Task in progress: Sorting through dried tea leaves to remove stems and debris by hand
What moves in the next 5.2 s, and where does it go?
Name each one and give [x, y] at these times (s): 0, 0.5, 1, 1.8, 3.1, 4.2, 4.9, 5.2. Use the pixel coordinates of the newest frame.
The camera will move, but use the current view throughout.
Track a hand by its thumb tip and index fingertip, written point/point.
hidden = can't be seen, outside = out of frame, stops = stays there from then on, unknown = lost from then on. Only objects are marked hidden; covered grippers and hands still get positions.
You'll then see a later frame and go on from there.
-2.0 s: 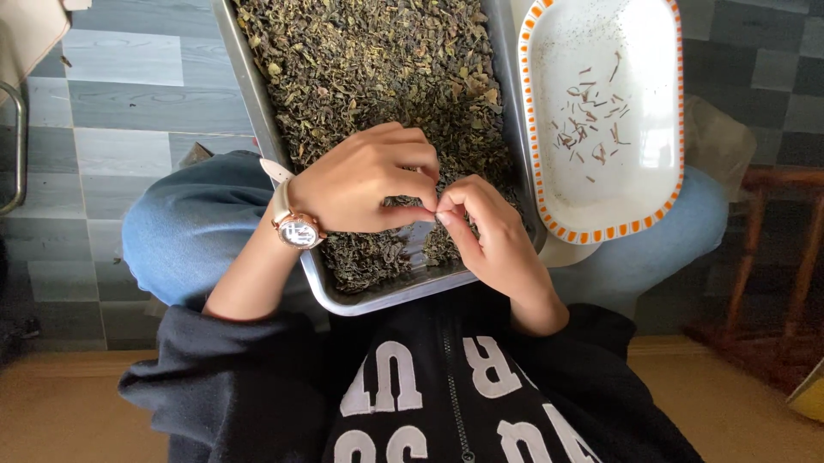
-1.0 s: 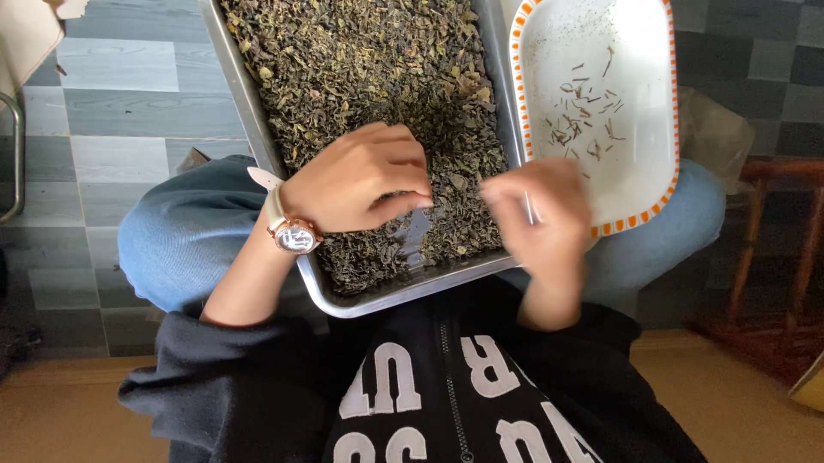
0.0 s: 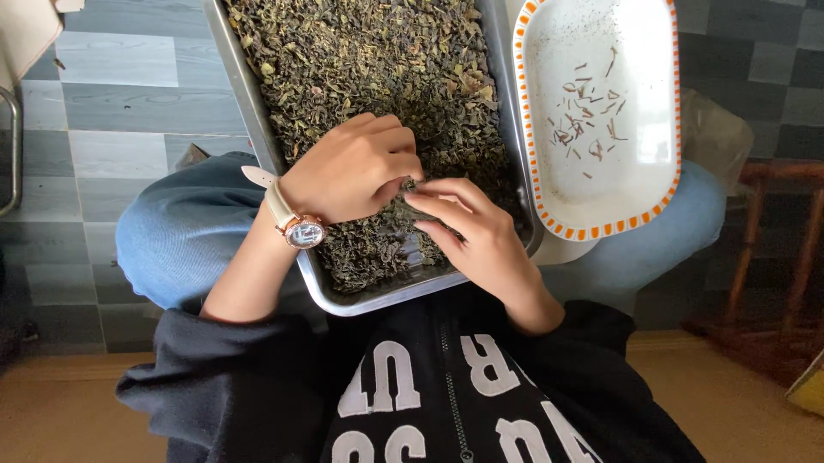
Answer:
left hand: [399, 172]/[411, 176] [402, 198]/[407, 190] [411, 210]/[422, 203] [404, 218]/[414, 210] [395, 217]/[396, 209] [391, 220]/[398, 203] [421, 226]/[417, 214] [413, 225]/[415, 222]
right hand: [419, 223]/[407, 202] [436, 224]/[429, 217] [442, 219]/[439, 221] [462, 202]/[451, 195] [441, 213]/[433, 220] [422, 224]/[420, 231] [434, 220]/[434, 219] [436, 220]/[431, 215]

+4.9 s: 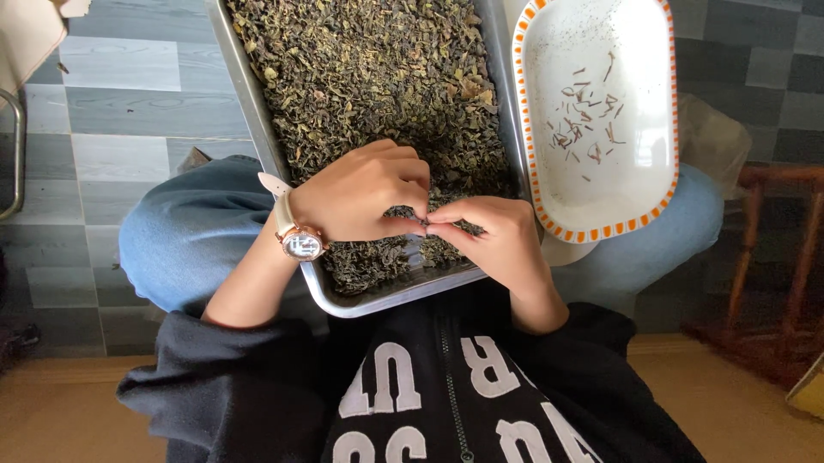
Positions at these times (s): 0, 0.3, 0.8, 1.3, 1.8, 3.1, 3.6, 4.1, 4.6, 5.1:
small tea stem: hidden hidden hidden hidden hidden hidden [422, 215] [433, 218] [579, 160] [597, 146]
left hand: [424, 228]/[420, 216] [415, 228]/[417, 224] [405, 222]/[402, 215] [393, 215]/[395, 212] [394, 220]/[396, 216] [411, 207]/[422, 198] [418, 217]/[433, 201] [423, 219]/[426, 210] [384, 224]/[390, 224] [384, 218]/[387, 220]
right hand: [437, 222]/[436, 221] [439, 222]/[434, 217] [589, 148]/[612, 123] [433, 218]/[432, 223] [421, 220]/[428, 225] [444, 215]/[447, 219] [424, 223]/[424, 223] [436, 214]/[437, 219] [582, 159]/[588, 166] [599, 148]/[610, 148]

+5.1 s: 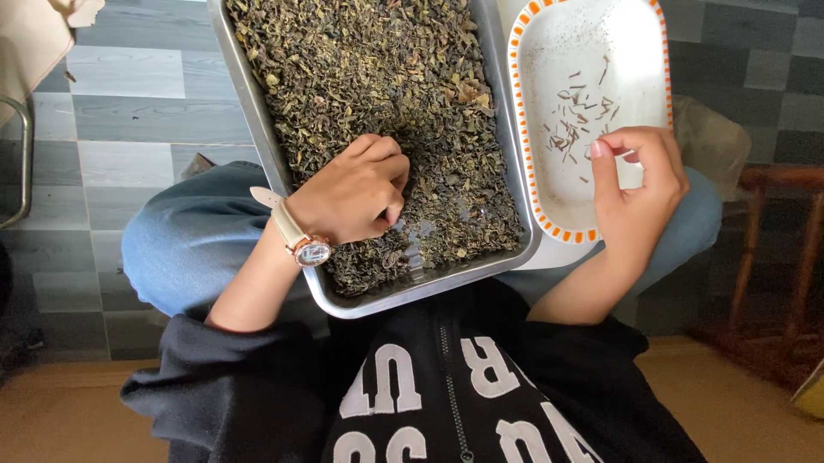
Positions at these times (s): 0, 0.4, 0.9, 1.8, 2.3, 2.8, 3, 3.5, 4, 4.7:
small tea stem: [594, 145] [608, 136] hidden hidden hidden hidden hidden hidden hidden hidden
left hand: [383, 221]/[386, 222] [382, 232]/[386, 230] [402, 259]/[404, 255] [409, 212]/[417, 205] [388, 183]/[397, 168] [383, 163]/[388, 164] [401, 184]/[411, 179] [395, 201]/[401, 191] [392, 195]/[393, 190] [392, 192]/[395, 181]
right hand: [595, 148]/[606, 147] [609, 141]/[622, 138] [444, 253]/[449, 252] [577, 145]/[580, 156] [437, 209]/[431, 190] [454, 237]/[453, 227] [462, 219]/[456, 213] [478, 201]/[461, 193] [484, 255]/[471, 211] [454, 237]/[450, 227]

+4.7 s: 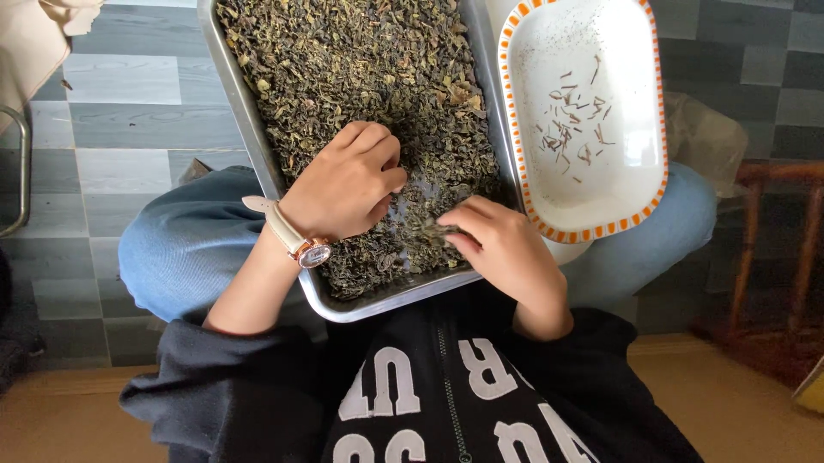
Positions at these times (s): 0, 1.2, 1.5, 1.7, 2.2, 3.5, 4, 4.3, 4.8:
thin brown tea stem: hidden hidden [421, 202] [426, 207] [426, 208] [595, 128] [606, 141] stops
left hand: [386, 192]/[389, 181] [387, 184]/[394, 179] [407, 200]/[411, 200] [413, 211]/[417, 206] [416, 208]/[410, 210] [402, 200]/[413, 202] [390, 162]/[388, 173] [382, 160]/[389, 169] [378, 156]/[386, 170]
right hand: [450, 236]/[446, 226] [417, 218]/[414, 222] [422, 212]/[417, 215] [435, 211]/[428, 215] [435, 212]/[429, 206] [601, 139]/[614, 147] [446, 248]/[445, 206] [426, 233]/[413, 217] [448, 205]/[439, 198]

